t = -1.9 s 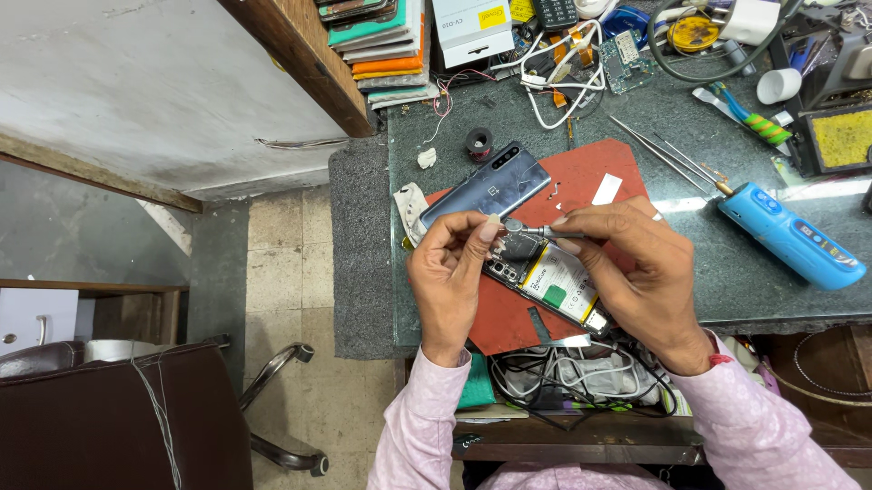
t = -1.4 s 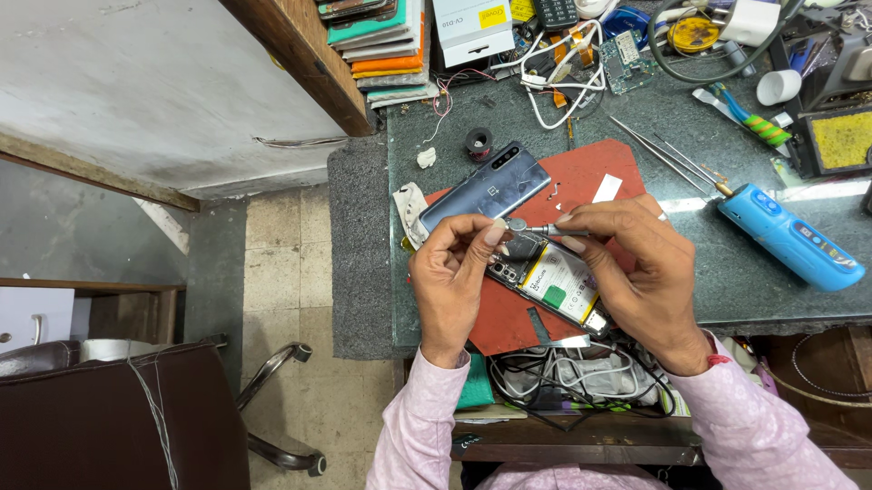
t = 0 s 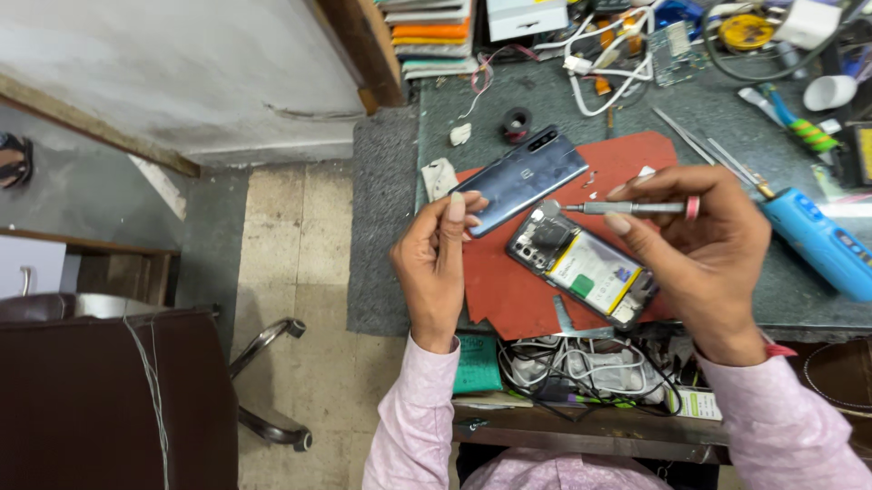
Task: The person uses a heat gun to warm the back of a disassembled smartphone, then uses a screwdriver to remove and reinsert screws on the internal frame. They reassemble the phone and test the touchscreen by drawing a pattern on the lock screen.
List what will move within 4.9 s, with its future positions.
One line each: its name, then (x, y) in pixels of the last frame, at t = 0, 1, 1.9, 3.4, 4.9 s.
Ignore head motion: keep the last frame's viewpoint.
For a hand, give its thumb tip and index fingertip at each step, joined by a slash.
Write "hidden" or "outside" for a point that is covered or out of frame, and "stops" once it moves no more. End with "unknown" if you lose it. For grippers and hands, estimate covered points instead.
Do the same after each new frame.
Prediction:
silver precision screwdriver with red cap: (629, 208) (524, 220) hidden (611, 189) (665, 200)
left hand: (460, 204)/(476, 195) (478, 221)/(479, 222) (482, 216)/(481, 216) (491, 210)/(488, 208) (589, 224)/(591, 208)
right hand: (619, 218)/(649, 181) (522, 246)/(507, 195) (533, 250)/(492, 225) (585, 213)/(616, 159) (664, 195)/(691, 187)

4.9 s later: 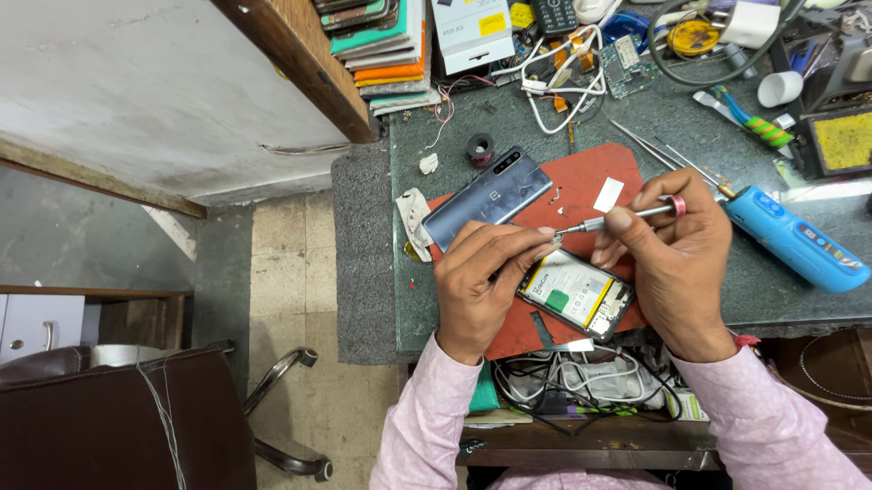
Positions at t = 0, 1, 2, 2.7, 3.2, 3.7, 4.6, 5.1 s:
silver precision screwdriver with red cap: (620, 218) (616, 218) (609, 222) (607, 224) (607, 226) (604, 228) (523, 228) (496, 243)
left hand: (546, 247)/(545, 233) (540, 238)/(532, 239) (524, 235)/(521, 229) (523, 236)/(519, 232) (525, 241)/(523, 235) (524, 242)/(520, 237) (442, 218)/(455, 206) (442, 220)/(456, 208)
right hand: (618, 213)/(643, 204) (608, 225)/(628, 204) (603, 234)/(628, 211) (603, 230)/(623, 212) (610, 226)/(625, 213) (598, 238)/(616, 222) (539, 234)/(519, 180) (504, 257)/(471, 209)

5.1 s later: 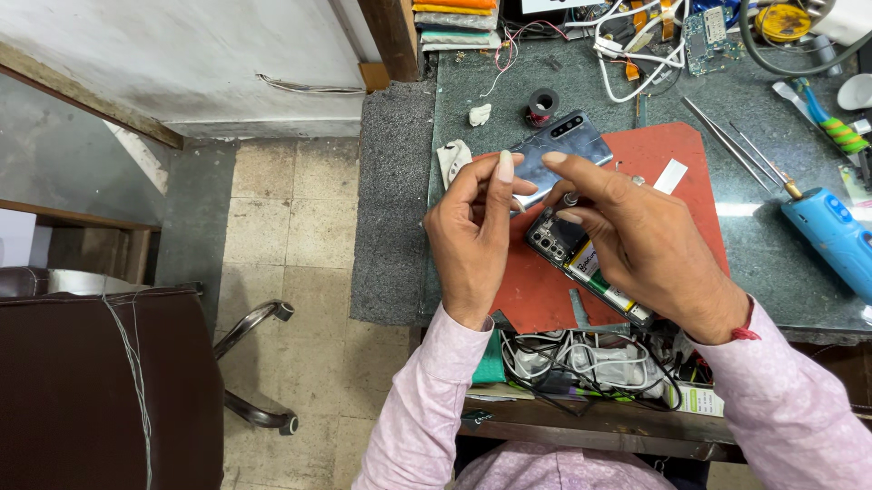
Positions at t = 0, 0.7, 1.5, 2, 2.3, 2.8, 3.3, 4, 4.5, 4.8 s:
silver precision screwdriver with red cap: (568, 200) (582, 191) (598, 181) (678, 162) (683, 166) (682, 174) (680, 176) (677, 183) (656, 204) (651, 196)
left hand: (506, 168)/(518, 158) (516, 169)/(525, 160) (531, 171)/(536, 164) (576, 196)/(578, 181) (597, 215)/(603, 186) (600, 212)/(602, 197) (603, 216)/(602, 203) (593, 206)/(589, 197) (550, 182)/(546, 185) (540, 184)/(542, 189)
right hand: (568, 218)/(553, 156) (553, 215)/(542, 173) (588, 205)/(602, 135) (671, 165)/(713, 129) (678, 163)/(721, 132) (673, 171)/(715, 133) (671, 167)/(707, 138) (669, 175)/(705, 146) (639, 208)/(683, 173) (644, 205)/(675, 175)

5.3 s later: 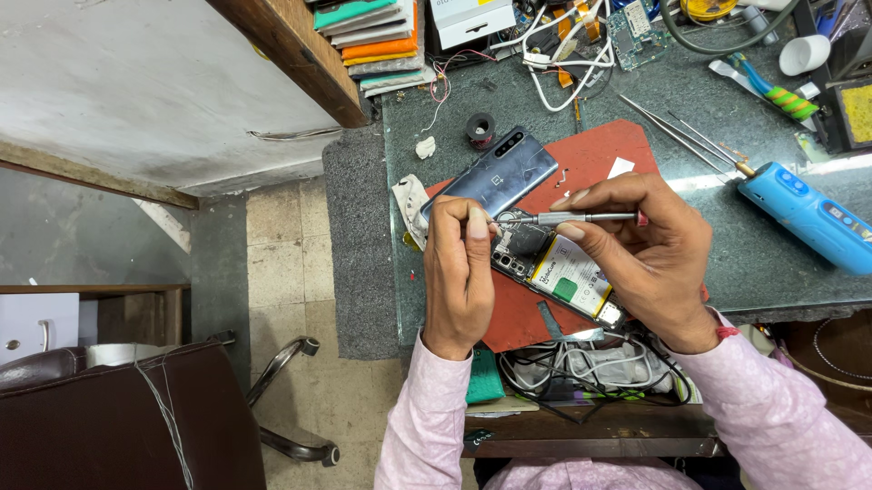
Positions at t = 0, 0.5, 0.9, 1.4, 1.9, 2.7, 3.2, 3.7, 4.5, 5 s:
silver precision screwdriver with red cap: (572, 218) (561, 224) (561, 221) (599, 186) (548, 203) (525, 213) (526, 212) (524, 206) (535, 207) (538, 204)
left hand: (474, 216)/(484, 220) (476, 217)/(476, 219) (480, 217)/(480, 218) (447, 209)/(464, 208) (446, 208)/(473, 216) (449, 205)/(476, 217) (455, 204)/(480, 214) (461, 203)/(484, 215) (473, 201)/(491, 212) (486, 203)/(490, 207)
right hand: (571, 227)/(585, 200) (561, 236)/(568, 220) (564, 237)/(567, 218) (595, 199)/(640, 140) (549, 219)/(533, 161) (557, 201)/(505, 171) (542, 210)/(507, 177) (534, 214)/(510, 178) (546, 205)/(509, 167) (544, 226)/(530, 172)

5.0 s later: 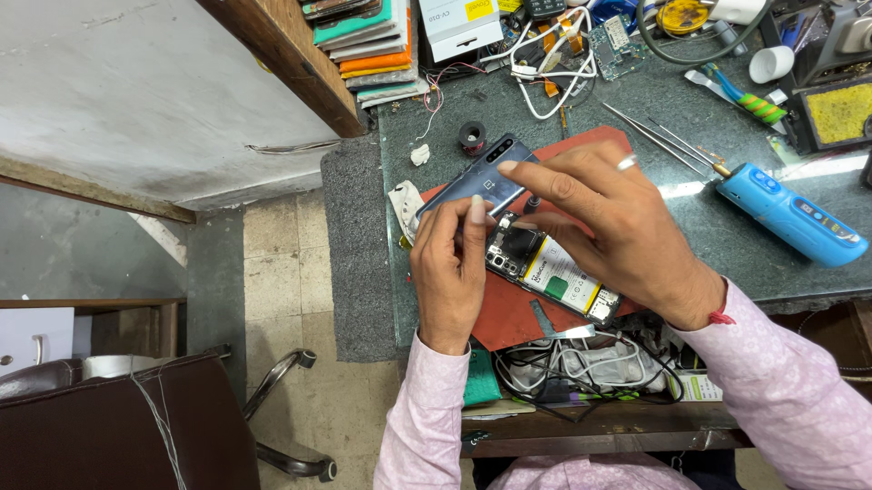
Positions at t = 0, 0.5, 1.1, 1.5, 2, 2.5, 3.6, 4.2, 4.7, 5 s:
silver precision screwdriver with red cap: (530, 204) (606, 171) (591, 202) (596, 195) (601, 197) (602, 197) (604, 197) (601, 205) (593, 200) (529, 252)
left hand: (480, 206)/(484, 211) (523, 236)/(513, 205) (535, 245)/(529, 218) (531, 244)/(525, 223) (532, 243)/(528, 227) (520, 236)/(513, 225) (514, 234)/(508, 223) (515, 236)/(508, 228) (502, 230)/(489, 203) (443, 210)/(461, 197)
right hand: (536, 226)/(521, 173) (597, 175)/(635, 141) (590, 195)/(628, 177) (585, 204)/(618, 170) (587, 201)/(616, 174) (588, 199)/(618, 175) (598, 209)/(625, 186) (590, 214)/(607, 198) (593, 201)/(620, 160) (549, 251)/(544, 197)

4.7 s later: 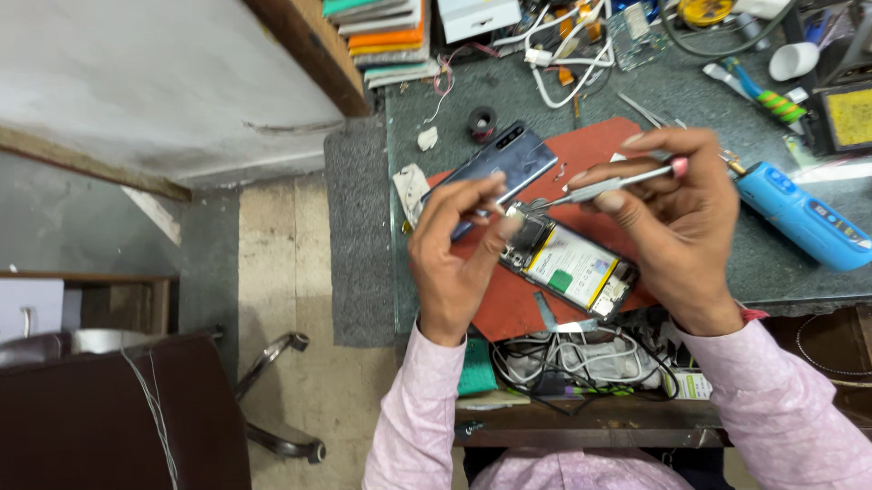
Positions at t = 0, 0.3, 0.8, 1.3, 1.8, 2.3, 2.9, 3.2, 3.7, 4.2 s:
silver precision screwdriver with red cap: (609, 185) (550, 231) (510, 247) hidden hidden hidden (582, 212) (624, 209) stops
opened smartphone with exposed battery: (567, 263) (567, 263) (567, 263) (567, 263) (567, 263) (567, 263) (567, 263) (567, 263) (560, 256) (587, 205)
left hand: (510, 215)/(497, 187) (449, 192)/(468, 180) (451, 194)/(469, 185) (453, 194)/(472, 186) (454, 192)/(471, 186) (460, 188)/(475, 184) (460, 188)/(477, 183) (461, 187)/(479, 183) (462, 189)/(478, 183) (410, 187)/(449, 157)
right hand: (604, 190)/(635, 148) (556, 239)/(556, 182) (522, 263)/(493, 210) (519, 265)/(478, 213) (504, 262)/(483, 237) (518, 254)/(479, 241) (565, 226)/(578, 195) (618, 217)/(633, 203) (566, 321)/(583, 250) (612, 249)/(623, 220)

